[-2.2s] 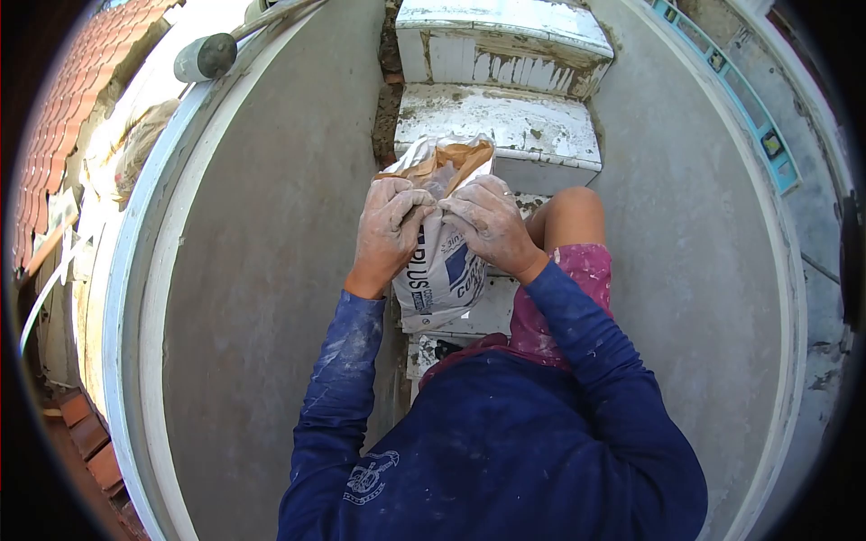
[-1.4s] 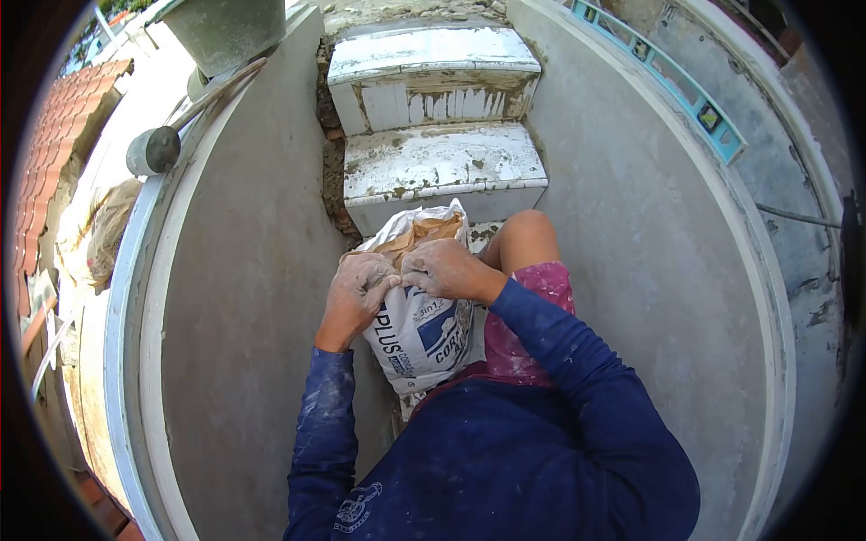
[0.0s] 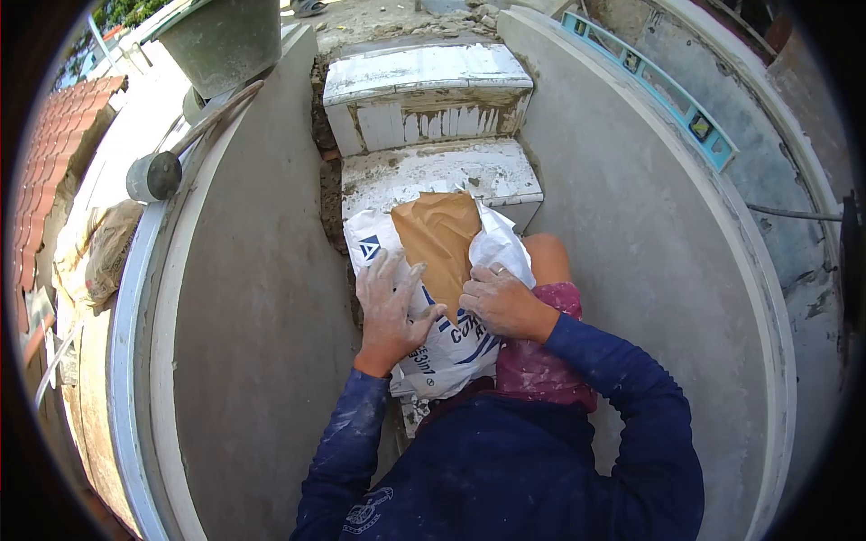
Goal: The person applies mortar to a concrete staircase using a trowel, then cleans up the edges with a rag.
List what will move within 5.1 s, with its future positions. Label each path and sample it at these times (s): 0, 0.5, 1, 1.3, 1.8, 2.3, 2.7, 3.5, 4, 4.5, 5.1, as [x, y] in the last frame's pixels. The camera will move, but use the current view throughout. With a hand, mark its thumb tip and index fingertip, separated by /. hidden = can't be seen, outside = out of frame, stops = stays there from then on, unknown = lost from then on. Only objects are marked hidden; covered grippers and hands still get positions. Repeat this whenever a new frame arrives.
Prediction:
white adhesive sack with brown paper lining: [436, 281] [442, 287] [443, 258] [445, 248] [402, 263] [385, 313] [448, 145] [49, 345] [79, 304] stops
white and blue printed scrap of sack: [498, 257] [513, 244] [506, 234] [491, 224] [495, 161] [581, 96] [529, 217] [466, 194] [422, 297] [384, 313] [390, 307]
left hand: [432, 306]/[414, 266] [447, 354]/[427, 316] [468, 330]/[441, 299] [492, 318]/[445, 280] [387, 327]/[389, 317] [365, 383]/[364, 372] [350, 301]/[350, 277] [225, 313]/[160, 298] [398, 295]/[401, 291] [371, 309]/[378, 305] [374, 289]/[380, 285]
right hand: [476, 314]/[472, 307] [528, 278]/[528, 268] [550, 234]/[547, 224] [529, 226]/[528, 212] [590, 96]/[591, 96] [613, 5]/[621, 1] [532, 178]/[536, 174] [507, 170]/[512, 169] [412, 299]/[408, 286] [392, 349]/[383, 301] [400, 300]/[397, 271]

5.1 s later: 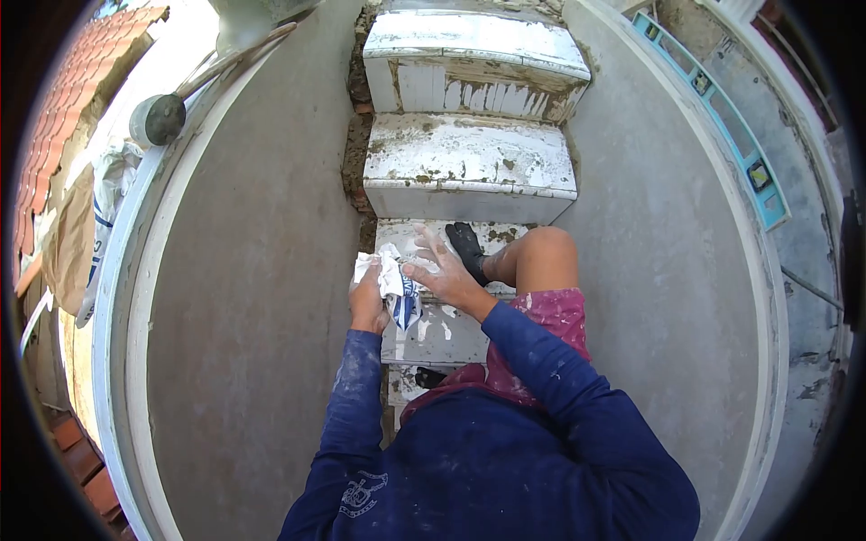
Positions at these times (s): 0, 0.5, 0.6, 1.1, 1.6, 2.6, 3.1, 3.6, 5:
white and blue printed scrap of sack: [392, 281] [451, 218] [460, 202] [572, 10] [581, 29] [582, 33] [595, 53] [515, 40] [369, 17]
left hand: [380, 258]/[388, 255] [431, 186]/[442, 188] [443, 167]/[456, 170] [438, 145]/[426, 137] [439, 143]/[424, 132] stops
right hand: [404, 278]/[407, 245] [444, 211]/[451, 193] [460, 181]/[464, 166] [566, 20]/[569, 20] [572, 42]/[576, 43] [581, 48]/[579, 47] [585, 59]/[585, 58] [509, 44]/[512, 40] [381, 13]/[385, 12]

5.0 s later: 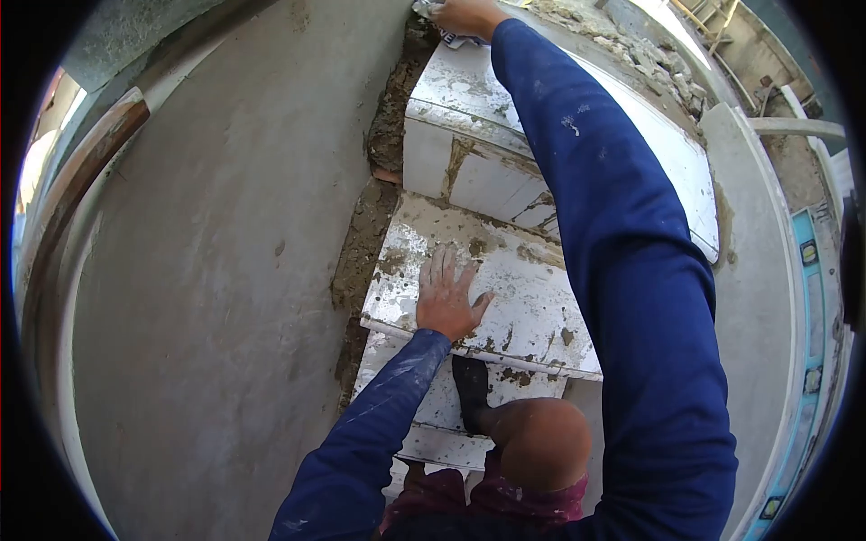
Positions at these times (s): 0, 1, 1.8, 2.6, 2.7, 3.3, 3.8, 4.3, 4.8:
white and blue printed scrap of sack: [440, 19] [396, 69] [677, 128] [718, 215] [713, 228] [501, 119] [393, 113] [693, 285] [681, 271]
right hand: [464, 19]/[470, 18] [416, 63]/[427, 59] [667, 117]/[674, 123] [713, 216]/[717, 210] [705, 229]/[714, 219] [484, 164]/[509, 117] [410, 173]/[401, 130] [673, 280]/[704, 281] [668, 277]/[697, 273]

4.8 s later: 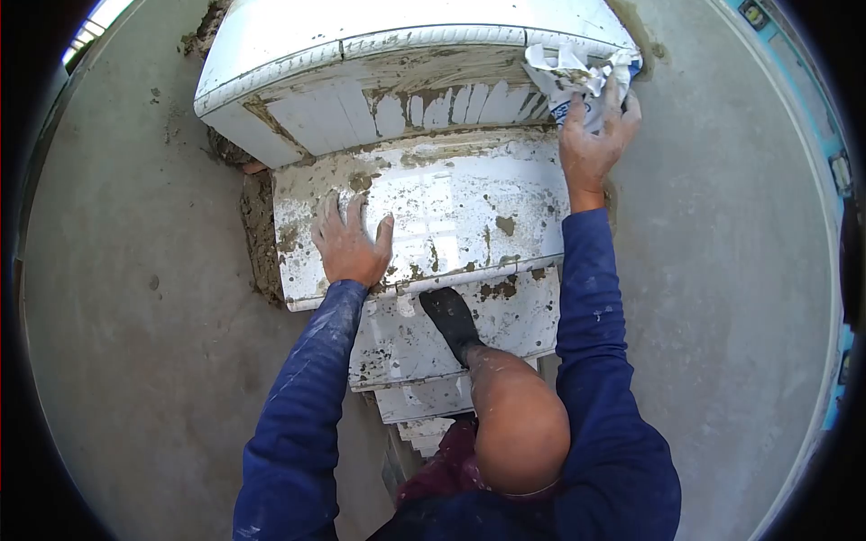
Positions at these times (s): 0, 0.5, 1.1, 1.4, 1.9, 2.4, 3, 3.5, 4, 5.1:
white and blue printed scrap of sack: [582, 81] [616, 82] [592, 128] [549, 140] [560, 138] [462, 139] [493, 132] [595, 174] [583, 141] [574, 164]
left hand: [386, 220]/[356, 197] [386, 222]/[358, 198] [386, 219]/[356, 196] [386, 220]/[356, 197] [383, 221]/[354, 198] [376, 223]/[350, 203] [348, 418]/[355, 416] [387, 423]/[389, 422] [390, 440]/[390, 440] [390, 434]/[392, 436]
right hand: [572, 97]/[603, 73] [588, 101]/[611, 81] [574, 134]/[599, 116] [552, 147]/[567, 128] [564, 145]/[568, 138] [463, 158]/[468, 151] [493, 147]/[489, 124] [581, 179]/[584, 170] [562, 143]/[564, 133] [561, 143]/[563, 153]

